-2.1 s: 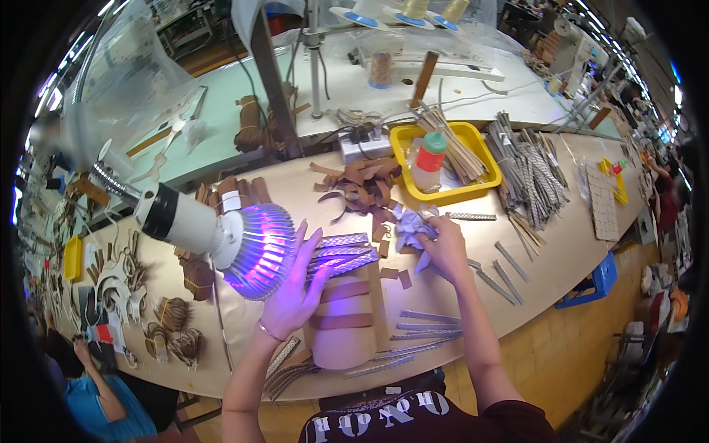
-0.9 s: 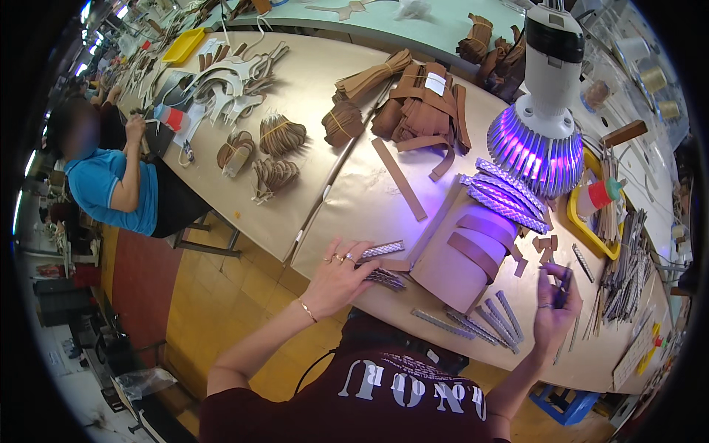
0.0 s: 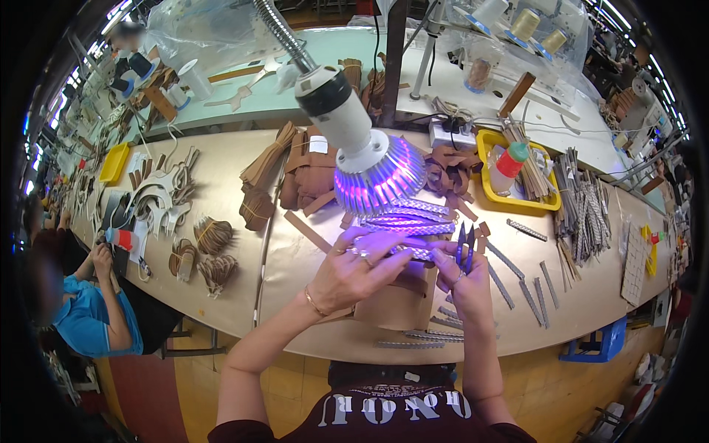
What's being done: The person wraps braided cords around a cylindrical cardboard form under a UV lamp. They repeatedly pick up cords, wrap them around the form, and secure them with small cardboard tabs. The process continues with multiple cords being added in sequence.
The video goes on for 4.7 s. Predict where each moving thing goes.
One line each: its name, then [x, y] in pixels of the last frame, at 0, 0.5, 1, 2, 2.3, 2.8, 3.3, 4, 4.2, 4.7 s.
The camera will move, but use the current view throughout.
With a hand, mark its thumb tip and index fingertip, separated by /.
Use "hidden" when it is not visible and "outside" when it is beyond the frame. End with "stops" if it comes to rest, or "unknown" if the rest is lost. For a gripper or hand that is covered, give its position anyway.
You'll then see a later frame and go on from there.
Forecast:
black thread snips: [465, 248] [463, 236] [457, 233] [445, 219] [488, 240] [462, 209] [458, 197] [467, 221] [460, 223] [445, 226]
bunch of braided straps: [404, 254] [392, 249] [398, 239] [414, 250] [413, 247] [411, 245] [411, 245] [411, 245] [421, 242] [413, 247]
left hand: [392, 265]/[403, 255] [384, 277]/[391, 260] [374, 267]/[376, 251] [420, 282]/[407, 226] [405, 272]/[391, 221] [330, 240]/[331, 229] [334, 240]/[330, 224] [366, 238]/[359, 214] [420, 249]/[408, 215] [410, 249]/[407, 212]
right hand: [436, 255]/[430, 250] [440, 244]/[433, 239] [431, 238]/[427, 239] [441, 229]/[448, 220] [465, 233]/[468, 232] [455, 217]/[457, 206] [457, 198]/[455, 189] [450, 220]/[452, 216] [450, 220]/[454, 210] [435, 215]/[439, 203]

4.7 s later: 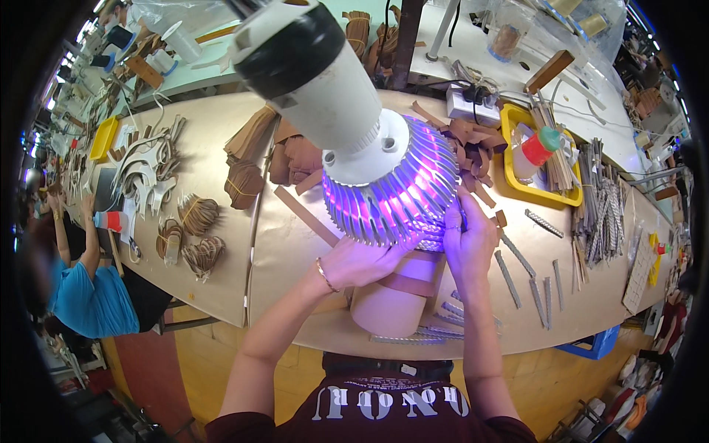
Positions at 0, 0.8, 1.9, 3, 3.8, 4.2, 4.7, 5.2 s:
black thread snips: [461, 216] [522, 219] [468, 297] [511, 251] [449, 299] [462, 293] [494, 309] [486, 300]
bunch of braided straps: [421, 237] [421, 240] [413, 237] [441, 224] [421, 224] stops
braided strap with brown backing: [317, 293] [317, 293] [382, 277] [422, 248] [414, 242] stops
brown backing strip: [405, 285] [405, 285] [405, 285] [405, 285] [394, 286] [394, 297] stops
left hand: [419, 244]/[418, 196] [403, 223]/[396, 179] [371, 309]/[365, 293] [418, 235]/[434, 199] [368, 273]/[364, 271] [358, 286]/[350, 277] [320, 276]/[320, 266] [356, 307]/[354, 298]
right hand: [450, 202]/[455, 188] [509, 201]/[515, 182] [412, 316]/[422, 279] [491, 242]/[493, 250] [422, 297]/[432, 290] [430, 300]/[442, 298] [480, 308]/[490, 304] [478, 306]/[488, 297]

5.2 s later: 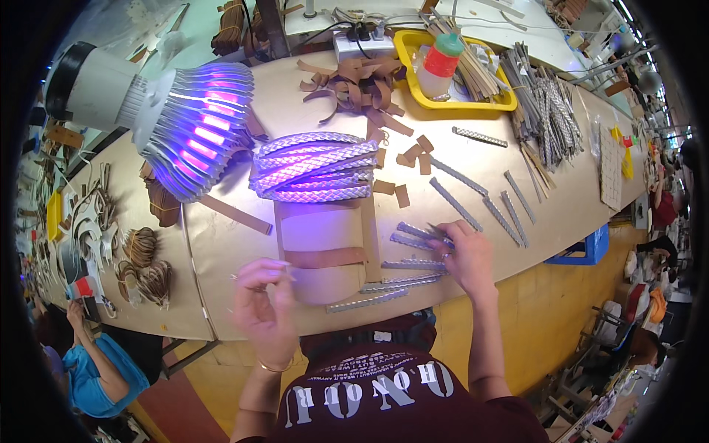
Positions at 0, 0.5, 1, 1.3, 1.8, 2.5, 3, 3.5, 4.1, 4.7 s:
black thread snips: [442, 235] [492, 227] [445, 240] [454, 261] [409, 234] [421, 254] [419, 250] [449, 250] [361, 239] [344, 229]
brown backing strip: [325, 258] [325, 258] [325, 258] [325, 258] [325, 258] [325, 258] [325, 258] [325, 258] [338, 255] [341, 254]
silver braided cord: [419, 231] [430, 213] stops
silver braided cord: [413, 243] [413, 243] [426, 236] [411, 259] [294, 264] [302, 244] [299, 277] [275, 311] [239, 273] [216, 280]
left hand: [284, 283]/[275, 274] [417, 308]/[431, 291] [397, 328]/[408, 310] [359, 295]/[335, 248] [273, 270]/[259, 257] [263, 240]/[254, 220] [302, 267]/[285, 245] [348, 304]/[325, 303] [312, 278]/[300, 261] [334, 291]/[311, 265]
right hand: [435, 244]/[442, 232] [477, 223]/[476, 227] [435, 245]/[443, 234] [422, 275]/[429, 249] [363, 268]/[364, 241] [381, 260]/[376, 239] [375, 302]/[371, 228] [404, 252]/[396, 244] [329, 251]/[333, 233] [329, 250]/[336, 228]

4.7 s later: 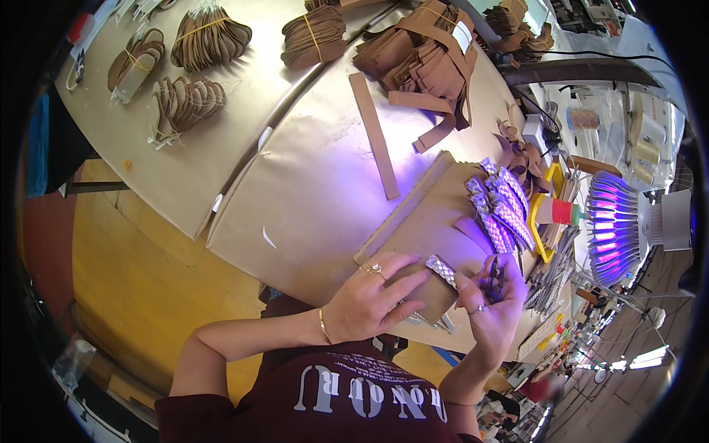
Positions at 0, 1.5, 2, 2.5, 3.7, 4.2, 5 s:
black thread snips: [492, 281] [494, 272] [490, 281] [493, 277] [486, 313] [465, 294] [443, 279]
silver braided cord: [444, 270] [441, 271] [440, 272] [440, 271] [439, 285] [432, 277] [416, 271]
left hand: [419, 305]/[425, 273] [417, 305]/[425, 272] [416, 307]/[426, 273] [415, 307]/[425, 272] [410, 326]/[419, 270] [408, 317]/[407, 257] [405, 317]/[403, 256]
right hand: [457, 278]/[481, 272] [455, 276]/[475, 261] [452, 280]/[477, 273] [453, 279]/[479, 275] [467, 314]/[459, 314] [458, 291]/[442, 297] [436, 275]/[422, 285]

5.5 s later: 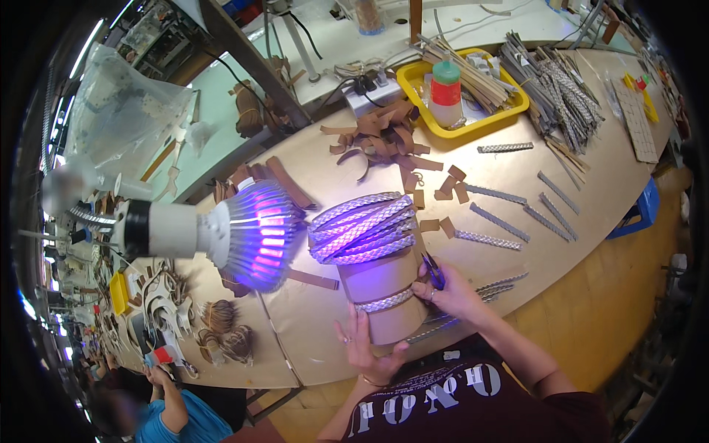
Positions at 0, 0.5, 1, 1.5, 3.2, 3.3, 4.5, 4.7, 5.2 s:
black thread snips: [433, 270] [443, 284] [434, 275] [444, 262] [446, 221] [447, 222] [400, 266] [393, 277] [396, 273]
brown backing strip: [384, 298] [407, 302] [404, 275] [415, 263] hidden hidden hidden hidden hidden
brown backing strip: hidden hidden hidden hidden hidden hidden [367, 283] [368, 295] [378, 350]
silver braided cord: [385, 302] [400, 311] [392, 282] [402, 272] [379, 251] [379, 252] [357, 256] [359, 265] [355, 260]
left hand: [406, 340]/[359, 310] [414, 311]/[408, 288] [417, 275]/[416, 267] [429, 263]/[427, 256] [380, 299]/[354, 272] [387, 298]/[361, 268] [361, 307]/[359, 300] [364, 321]/[362, 313] [357, 358]/[354, 356]
right hand: [409, 284]/[423, 288] [418, 298]/[423, 282] [448, 278]/[431, 289] [454, 259]/[445, 279] [413, 226]/[424, 227] [413, 226]/[424, 223] [403, 264]/[376, 245] [398, 269]/[370, 252] [392, 266]/[374, 249]

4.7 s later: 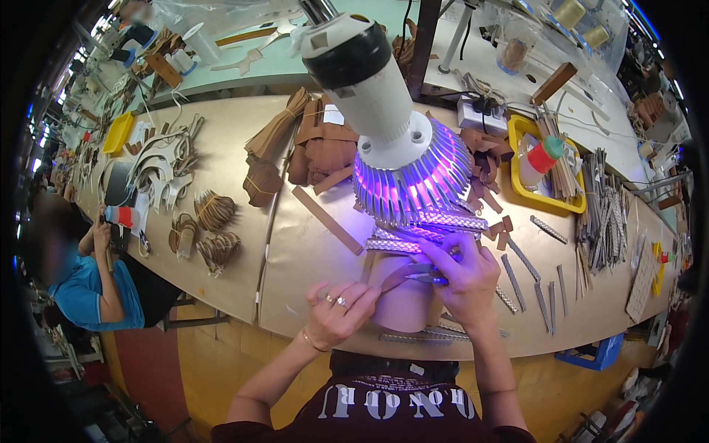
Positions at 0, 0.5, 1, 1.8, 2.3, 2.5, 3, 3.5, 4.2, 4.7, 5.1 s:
black thread snips: [428, 274] [437, 272] [468, 306] [453, 294] [489, 288] [514, 316] [465, 319] [532, 296] [507, 214] [493, 205] [515, 216]
brown backing strip: [397, 277] [392, 332] [409, 305] [404, 290] stops
silver braided cord: [403, 246] [407, 240] [422, 244] stops
silver braided cord: hidden hidden hidden hidden [460, 323] [460, 323] [453, 318] [509, 304] [465, 216] [425, 215] [436, 217]
left hand: [368, 298]/[375, 290] [351, 329]/[356, 327] [374, 296]/[389, 303] [364, 283]/[369, 269] [367, 275]/[366, 273] [359, 271]/[361, 270] [333, 290]/[335, 281] [436, 333]/[447, 305] [416, 258]/[434, 259] [375, 246]/[374, 228] [384, 227]/[386, 212]
right hand: [431, 270]/[425, 241] [435, 264]/[433, 241] [432, 321]/[432, 311] [429, 296]/[434, 301] [462, 286]/[474, 284] [493, 311]/[502, 308] [459, 326]/[467, 319] [505, 301]/[507, 297] [465, 205]/[473, 205] [453, 206]/[452, 191] [477, 212]/[479, 201]

